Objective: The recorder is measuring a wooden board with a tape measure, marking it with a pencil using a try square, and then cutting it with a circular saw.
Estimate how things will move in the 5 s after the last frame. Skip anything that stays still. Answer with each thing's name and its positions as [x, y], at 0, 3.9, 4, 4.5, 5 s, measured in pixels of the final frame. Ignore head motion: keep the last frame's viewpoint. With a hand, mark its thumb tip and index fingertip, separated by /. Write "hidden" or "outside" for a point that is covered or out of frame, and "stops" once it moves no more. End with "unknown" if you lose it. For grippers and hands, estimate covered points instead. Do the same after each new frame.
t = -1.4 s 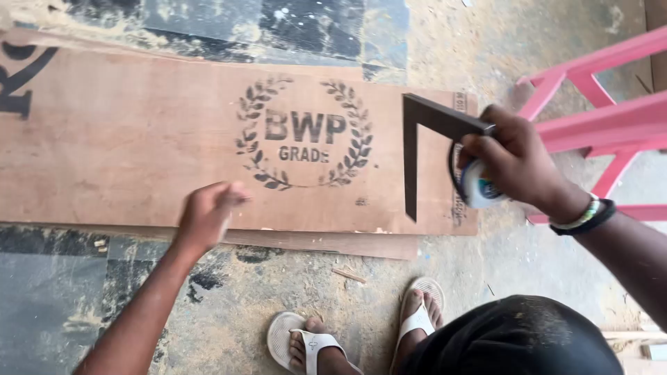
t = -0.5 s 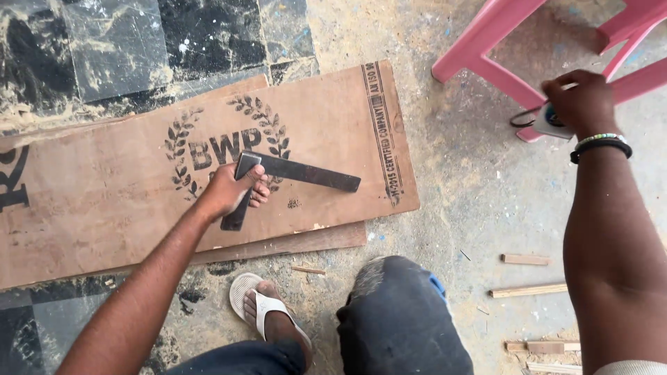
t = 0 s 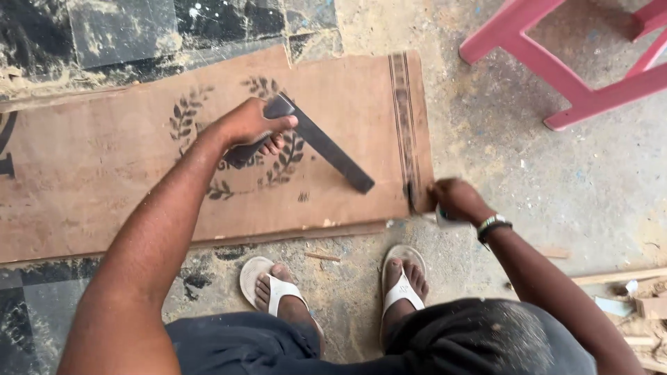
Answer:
dark metal try square: [297, 125] hidden [363, 80] [364, 75] [365, 74]
white tape measure: [448, 215] hidden hidden [432, 113] hidden
pink pencil: hidden [388, 48] [386, 47] [393, 86] [387, 56]
plywood board stamped BWP Grade: [188, 161] [198, 98] stops
right hand: [433, 180]/[434, 192] [378, 43]/[376, 38] [375, 43]/[374, 36] [383, 82]/[382, 75] [378, 54]/[377, 49]

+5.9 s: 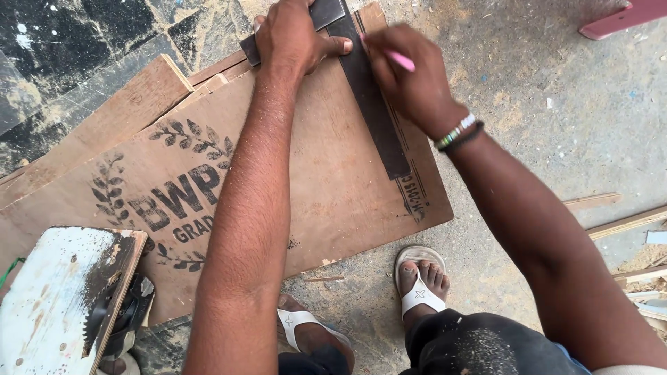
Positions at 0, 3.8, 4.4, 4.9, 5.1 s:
dark metal try square: [356, 68] hidden [82, 14] stops
long plywood strip: hidden outside outside outside [657, 101]
left hand: [349, 47]/[315, 1] [451, 208]/[445, 169] [528, 231]/[516, 218] [460, 259]/[449, 218] [485, 280]/[466, 249]
right hand: [375, 52]/[370, 45] [621, 288]/[620, 288] [622, 313]/[599, 287] outside [655, 183]/[606, 188]

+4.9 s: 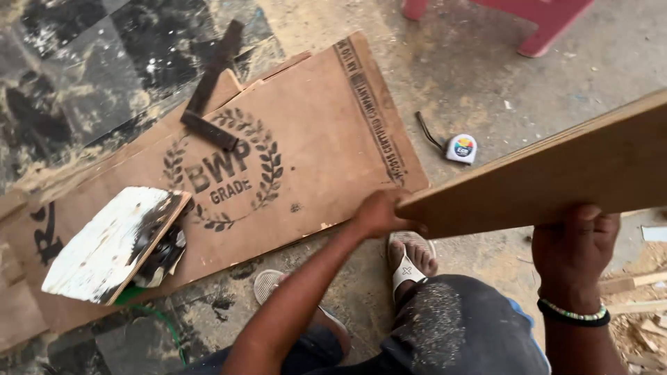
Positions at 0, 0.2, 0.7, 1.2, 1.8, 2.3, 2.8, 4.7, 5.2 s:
long plywood strip: [563, 175] [461, 78] [333, 83] [328, 80] [337, 95] stops
pink plastic stool: [521, 16] [521, 16] [521, 16] [521, 16] [521, 16] [521, 16] [521, 16] hidden [571, 69]
left hand: [422, 232]/[416, 205] [444, 250]/[435, 235] [404, 238]/[401, 233] [333, 166]/[332, 167] [270, 185]/[264, 175] [291, 184]/[276, 153] [291, 185]/[278, 158] [301, 143]/[277, 130] [310, 123]/[286, 114]
right hand: [591, 207]/[574, 200] [487, 126]/[480, 144] [370, 122]/[371, 130] [372, 101]/[394, 75] [378, 109]/[390, 111] [417, 148]/[435, 129] [473, 200]/[489, 191] unknown

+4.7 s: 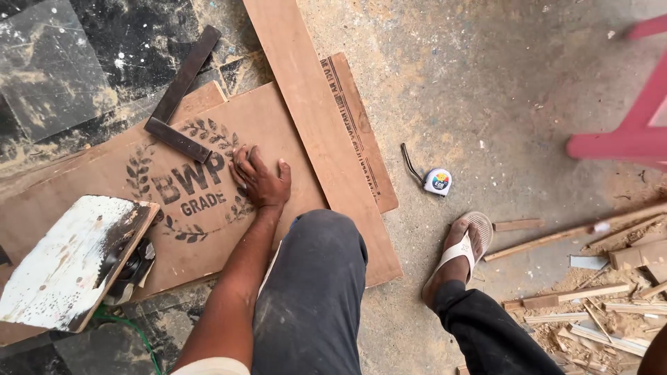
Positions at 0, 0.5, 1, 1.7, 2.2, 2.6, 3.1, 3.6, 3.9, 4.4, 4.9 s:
long plywood strip: [316, 120] [316, 120] [335, 114] [332, 112] [333, 116] [333, 116] [331, 120] [331, 118] [330, 121] [307, 115] [307, 115]
left hand: [280, 160]/[253, 146] [291, 137]/[264, 126] [304, 72]/[289, 67] [297, 78]/[283, 67] [299, 80]/[281, 68] [300, 79]/[282, 68] [298, 82]/[279, 71] [300, 80]/[284, 71] [299, 82]/[285, 73] [292, 89]/[271, 79] [278, 134]/[257, 123]

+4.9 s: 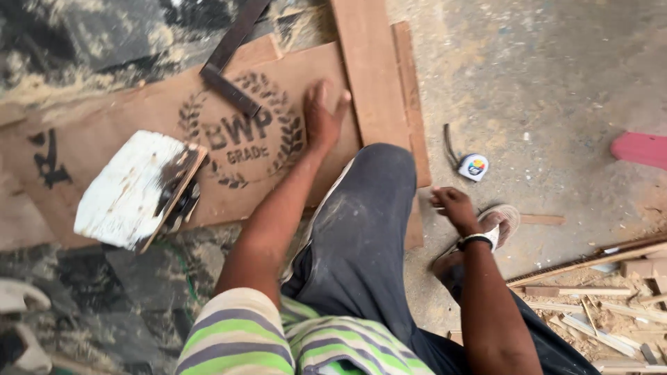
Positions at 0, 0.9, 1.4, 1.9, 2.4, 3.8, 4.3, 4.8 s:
green circular saw with wooden base plate: [142, 192] [177, 206] [256, 138] [626, 176] [627, 214] [503, 204] [489, 190] [484, 177]
left hand: [345, 100]/[325, 87] [173, 226]/[165, 215] [230, 142]/[244, 134] [548, 206]/[547, 201] [415, 273]/[407, 262] [358, 52]/[346, 53] [354, 55]/[344, 54] [354, 57]/[344, 57]
right hand: [435, 191]/[433, 196] [471, 190]/[470, 190] [358, 203]/[322, 196] outside outside [515, 255]/[485, 259] [506, 240]/[475, 245] [504, 223]/[473, 231]

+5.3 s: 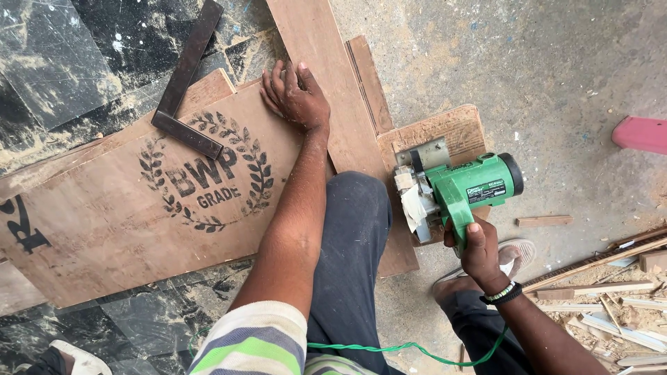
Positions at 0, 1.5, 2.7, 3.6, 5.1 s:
long plywood strip: [336, 101] [336, 101] [336, 101] [336, 101] [365, 133]
green circular saw with wooden base plate: [450, 182] [428, 141] [412, 91] outside [608, 132]
left hand: [302, 66]/[293, 63] [298, 74]/[289, 70] [298, 78]/[285, 71] [295, 73]/[283, 66] [359, 95]/[308, 77]
right hand: [476, 224]/[447, 229] [458, 176]/[429, 188] [442, 121]/[413, 136] outside/[382, 18] [454, 242]/[419, 237]

